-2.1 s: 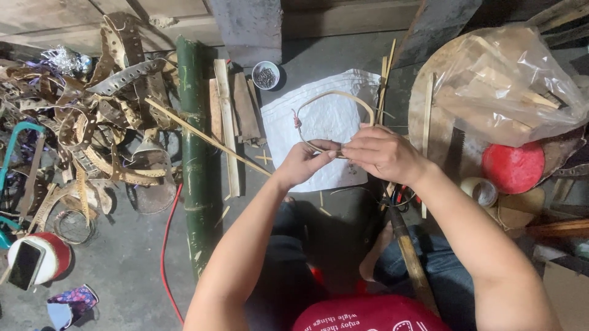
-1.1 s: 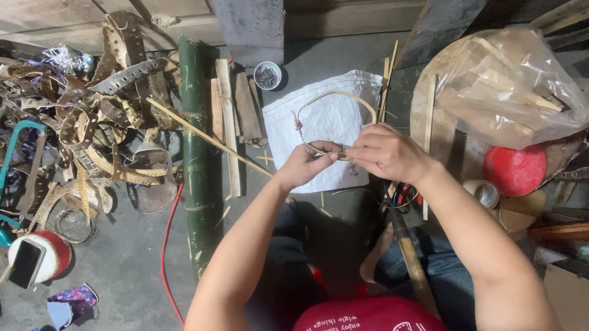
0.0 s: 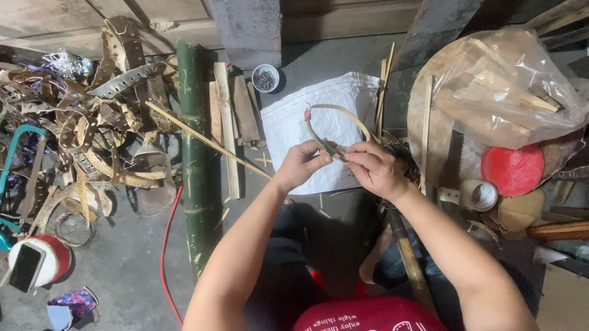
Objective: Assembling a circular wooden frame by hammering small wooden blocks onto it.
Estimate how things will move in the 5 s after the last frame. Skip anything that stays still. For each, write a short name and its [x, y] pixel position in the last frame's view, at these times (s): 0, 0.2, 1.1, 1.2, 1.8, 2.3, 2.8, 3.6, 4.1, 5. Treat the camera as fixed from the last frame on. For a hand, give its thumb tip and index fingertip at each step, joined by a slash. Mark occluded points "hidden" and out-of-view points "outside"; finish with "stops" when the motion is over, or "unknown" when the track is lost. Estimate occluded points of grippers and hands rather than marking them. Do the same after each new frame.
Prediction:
bamboo hoop tied with red wire: [339, 132] [341, 131] [355, 123] [352, 125] [351, 124] [348, 123] [370, 117] [371, 138] [352, 127] [342, 131]
flat wooden plank: [332, 154] [332, 153] [335, 153] [335, 155] [332, 154] [331, 154] [333, 147] [324, 120] [338, 149] [332, 145]
left hand: [339, 157]/[337, 149] [337, 156]/[336, 148] [336, 153]/[337, 144] [338, 154]/[340, 145] [338, 155]/[336, 149] [339, 158]/[336, 150] [321, 133]/[323, 131] [322, 122]/[321, 117] [342, 154]/[341, 147] [338, 140]/[341, 140]
right hand: [347, 162]/[344, 157] [348, 160]/[343, 154] [341, 161]/[349, 162] [341, 161]/[349, 163] [348, 156]/[358, 159] [346, 156]/[353, 155] [367, 155]/[372, 154] [367, 179]/[372, 175] [359, 159]/[363, 158] [348, 151]/[345, 147]

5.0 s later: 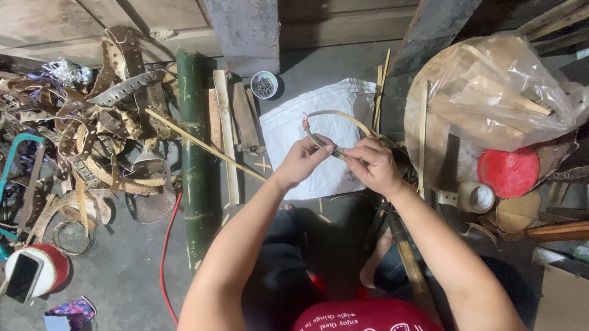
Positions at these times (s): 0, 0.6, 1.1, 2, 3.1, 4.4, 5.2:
bamboo hoop tied with red wire: [341, 136] [338, 141] [343, 135] [337, 140] [341, 138] [332, 141] [332, 152]
flat wooden plank: [331, 150] [331, 154] [332, 154] [330, 151] [334, 152] [326, 139] [328, 144]
left hand: [337, 145]/[340, 145] [337, 149]/[337, 151] [338, 154]/[340, 150] [335, 148]/[338, 149] [337, 148]/[339, 147] [256, 118]/[256, 115] [263, 91]/[264, 95]

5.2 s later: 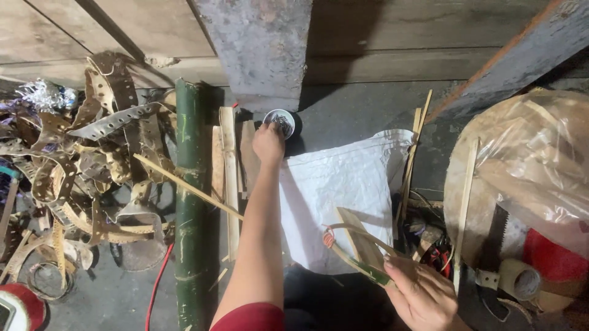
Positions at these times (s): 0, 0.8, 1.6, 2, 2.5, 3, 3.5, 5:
bamboo hoop tied with red wire: [366, 255] [373, 262] [371, 254] [376, 239] [376, 236] [387, 212] [397, 215] [388, 215]
flat wooden plank: [362, 241] [375, 268] [376, 266] [378, 264] [376, 264] [374, 255] stops
left hand: [276, 126]/[277, 128] [379, 311]/[377, 290] [377, 273]/[377, 276] [377, 277]/[376, 277] [374, 270]/[376, 271] [367, 261]/[373, 263] [369, 263]/[372, 264] [367, 261]/[363, 260]
right hand: [390, 273]/[388, 264] [391, 273]/[389, 264] [384, 281]/[382, 259] [386, 274]/[381, 258] [393, 268]/[386, 257] [399, 251]/[387, 245] [382, 267]/[382, 249] [378, 265]/[379, 250]

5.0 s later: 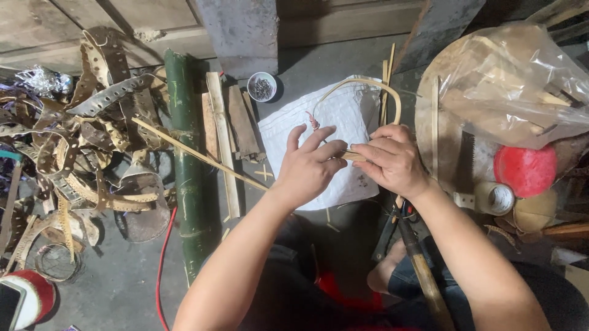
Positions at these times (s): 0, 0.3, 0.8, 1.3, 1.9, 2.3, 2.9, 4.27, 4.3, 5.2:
bamboo hoop tied with red wire: [355, 117] [354, 117] [354, 118] [332, 126] [339, 144] [346, 160] stops
flat wooden plank: [352, 156] [352, 157] [353, 158] [329, 112] stops
left hand: [345, 162]/[341, 163] [348, 164]/[341, 164] [350, 164]/[343, 162] [321, 161]/[321, 159] [326, 177]/[328, 170] [336, 175]/[335, 174] [328, 167]/[328, 167] [328, 173]/[332, 170] stops
right hand: [353, 161]/[352, 149] [352, 161]/[352, 150] [354, 161]/[353, 150] [337, 143]/[334, 148] [345, 160]/[341, 160] [347, 164]/[348, 169] [343, 164]/[349, 168] [346, 165]/[345, 165] stops

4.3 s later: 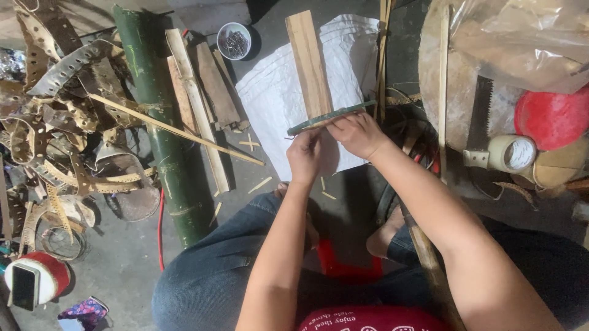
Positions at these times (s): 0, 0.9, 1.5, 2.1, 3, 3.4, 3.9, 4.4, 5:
bamboo hoop tied with red wire: [331, 118] [330, 118] [331, 121] [331, 136] [331, 133] [321, 116] [323, 115] [322, 120] [324, 124]
right hand: [333, 126]/[333, 127] [336, 127]/[333, 128] [336, 128]/[336, 132] [379, 149]/[375, 147] [376, 160]/[384, 126] [344, 115]/[340, 113] [347, 114]/[343, 117] [348, 115]/[344, 115] [354, 118]/[346, 114]

